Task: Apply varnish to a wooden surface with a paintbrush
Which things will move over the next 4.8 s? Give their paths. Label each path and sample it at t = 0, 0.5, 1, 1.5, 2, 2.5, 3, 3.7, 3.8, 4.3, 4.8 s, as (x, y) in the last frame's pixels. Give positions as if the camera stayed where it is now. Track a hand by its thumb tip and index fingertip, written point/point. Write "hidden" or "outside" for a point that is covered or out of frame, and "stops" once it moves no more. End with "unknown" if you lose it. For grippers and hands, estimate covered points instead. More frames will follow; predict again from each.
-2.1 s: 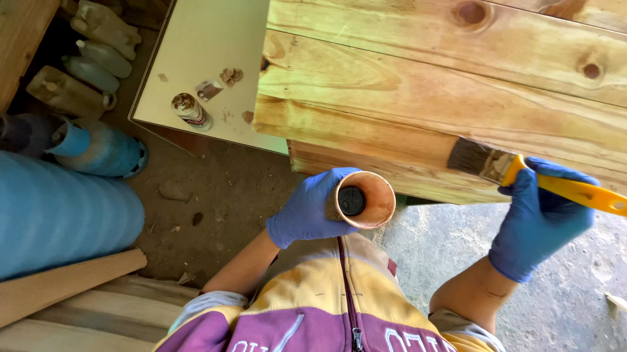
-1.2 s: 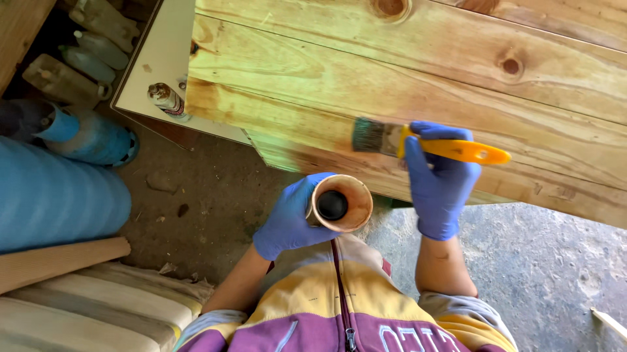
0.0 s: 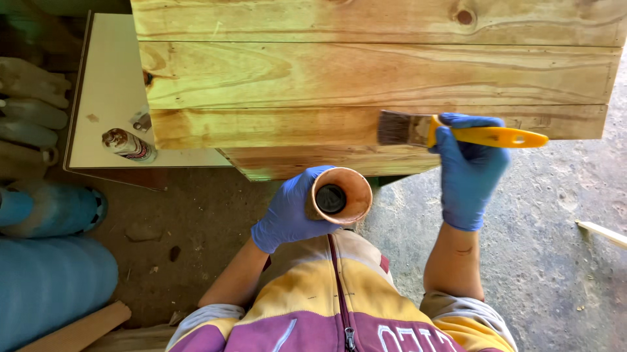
yellow-handled paintbrush: (451, 134) (529, 140) (399, 133) (516, 135) (377, 128) (427, 158) (327, 203) (319, 194) (327, 193) (378, 195) (293, 186)
paper cup of varnish: (340, 196) (348, 192) (331, 195) (338, 194) (322, 192) (287, 185) (236, 186) (250, 181) (251, 180) (253, 182) (230, 194)
left hand: (346, 220)/(335, 173) (354, 216)/(346, 169) (338, 216)/(326, 176) (344, 217)/(333, 174) (330, 215)/(316, 171) (300, 206)/(279, 167) (258, 201)/(235, 174) (265, 192)/(244, 169) (266, 194)/(247, 170) (269, 196)/(244, 171) (254, 207)/(225, 180)
right hand: (440, 127)/(453, 124) (521, 136)/(543, 131) (386, 128)/(405, 124) (509, 129)/(527, 121) (359, 123)/(383, 121) (412, 142)/(447, 163) (312, 215)/(312, 203) (314, 201)/(318, 185) (311, 203)/(317, 185) (353, 211)/(372, 188) (277, 203)/(281, 181)

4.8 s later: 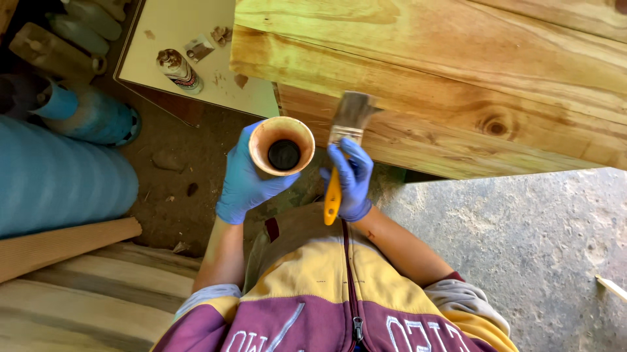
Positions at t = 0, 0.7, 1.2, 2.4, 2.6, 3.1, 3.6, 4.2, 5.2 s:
yellow-handled paintbrush: (342, 156) (400, 164) (504, 219) (496, 194) (501, 194) (523, 200) (531, 201) (608, 147) (576, 133)
paper cup of varnish: (281, 147) (296, 142) (361, 165) (459, 197) (470, 198) (479, 191) (450, 182) (440, 171) (456, 193)
left hand: (301, 167)/(281, 131) (313, 163)/(291, 122) (361, 190)/(360, 141) (451, 214)/(469, 172) (466, 216)/(482, 176) (477, 214)/(481, 172) (446, 204)/(448, 157) (435, 201)/(443, 145) (455, 216)/(457, 169)
right hand: (321, 169)/(332, 148) (375, 176)/(390, 157) (523, 234)/(529, 219) (487, 201)/(495, 190) (489, 201)/(499, 194) (514, 204)/(515, 203) (512, 198)/(525, 196) (619, 138)/outside (571, 123)/(600, 124)

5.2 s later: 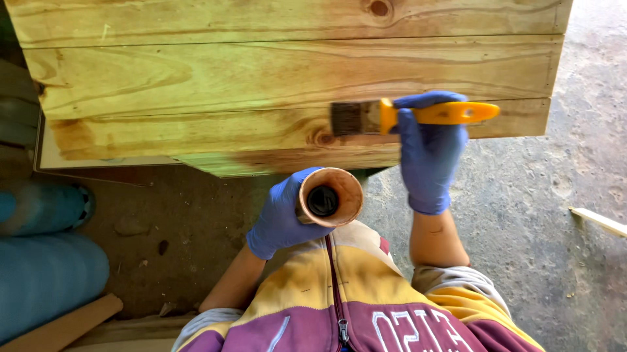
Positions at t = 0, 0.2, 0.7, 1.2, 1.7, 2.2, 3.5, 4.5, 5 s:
yellow-handled paintbrush: (407, 115) (480, 119) (588, 126) (414, 119) (559, 130) (514, 127) outside (580, 135) outside
paper cup of varnish: (330, 198) (345, 196) (373, 204) (355, 207) (363, 199) (385, 196) (405, 198) (470, 192) (462, 193)
left hand: (337, 219)/(324, 176) (351, 218)/(337, 173) (378, 226)/(367, 181) (361, 229)/(349, 183) (365, 220)/(360, 176) (383, 216)/(383, 170) (402, 221)/(409, 174) (468, 213)/(471, 168) (467, 214)/(458, 167)
right hand: (401, 108)/(419, 103) (479, 106)/(497, 106) (598, 113)/outside (403, 111)/(427, 105) (568, 118)/(599, 120) (518, 113)/(541, 110) outside (584, 128)/(595, 125) outside

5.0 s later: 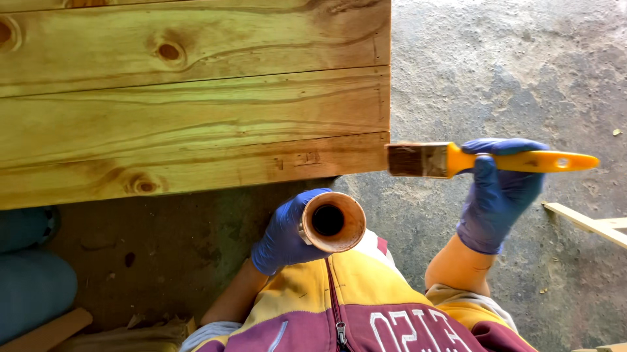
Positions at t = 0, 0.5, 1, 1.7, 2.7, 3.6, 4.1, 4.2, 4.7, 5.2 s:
yellow-handled paintbrush: (480, 160) (476, 173) (279, 232) (210, 234) (320, 129) (464, 112) (390, 98) (422, 97) (511, 96) (484, 83)
paper cup of varnish: (333, 222) (282, 225) (231, 233) (218, 227) (204, 215) (229, 220) (228, 229) (228, 225) (232, 220) (225, 219)
left hand: (340, 243)/(327, 195) (287, 246)/(275, 200) (234, 254)/(223, 208) (228, 243)/(209, 204) (216, 243)/(184, 188) (238, 243)/(216, 193) (229, 253)/(224, 207) (236, 247)/(218, 199) (240, 243)/(223, 194) (235, 238)/(215, 192)
right hand: (482, 155)/(507, 146) (494, 166)/(517, 165) (273, 236)/(280, 229) (202, 239)/(203, 233) (328, 120)/(346, 113) (481, 97)/(500, 104) (383, 82)/(404, 79) (420, 78)/(436, 80) (522, 66)/(537, 77) (488, 60)/(499, 60)

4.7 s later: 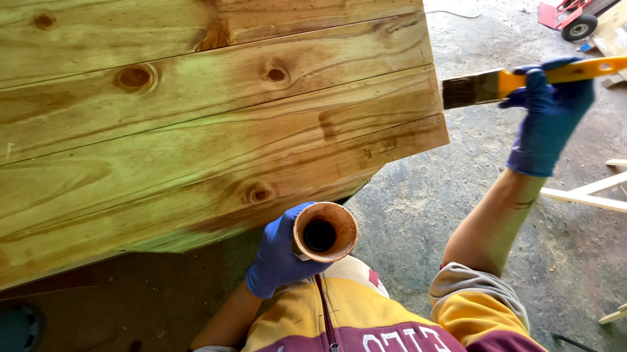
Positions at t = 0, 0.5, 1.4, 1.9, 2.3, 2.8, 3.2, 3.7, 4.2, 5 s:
yellow-handled paintbrush: (529, 81) (497, 81) (537, 83) (442, 84) (392, 82) (527, 62) (469, 59) (518, 65) (420, 94) (493, 70)
paper cup of varnish: (324, 232) (317, 232) (323, 228) (329, 229) (323, 226) (326, 224) (323, 224) (353, 213) (373, 203) (371, 209)
left hand: (334, 252)/(314, 209) (327, 250)/(304, 209) (335, 248)/(312, 204) (340, 248)/(319, 205) (334, 247)/(311, 202) (334, 246)/(314, 201) (333, 245)/(311, 201) (362, 235)/(344, 189) (380, 222)/(363, 179) (381, 228)/(358, 183)
right hand: (532, 60)/(544, 65) (496, 64)/(505, 63) (541, 66)/(553, 67) (441, 68)/(451, 64) (384, 69)/(398, 64) (533, 48)/(557, 43) (469, 44)/(481, 40) (521, 47)/(536, 44) (413, 86)/(429, 77) (490, 55)/(505, 54)

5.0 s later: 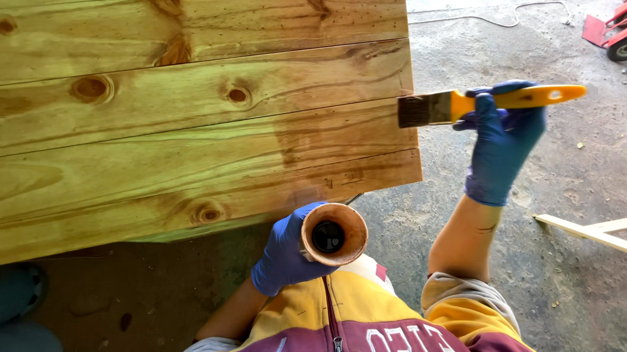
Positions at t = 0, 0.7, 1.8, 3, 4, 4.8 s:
yellow-handled paintbrush: (482, 105) (492, 103) (436, 101) (343, 147) (193, 149) (426, 94)
paper cup of varnish: (334, 235) (326, 238) (311, 250) (272, 259) (235, 266) (251, 261)
left hand: (342, 256)/(323, 207) (335, 261)/(316, 212) (318, 271)/(301, 223) (275, 283)/(265, 237) (239, 290)/(236, 246) (271, 284)/(235, 237)
right hand: (479, 88)/(497, 88) (496, 88)/(514, 86) (435, 88)/(448, 86) (340, 137)/(358, 132) (188, 149)/(181, 149) (426, 80)/(439, 76)

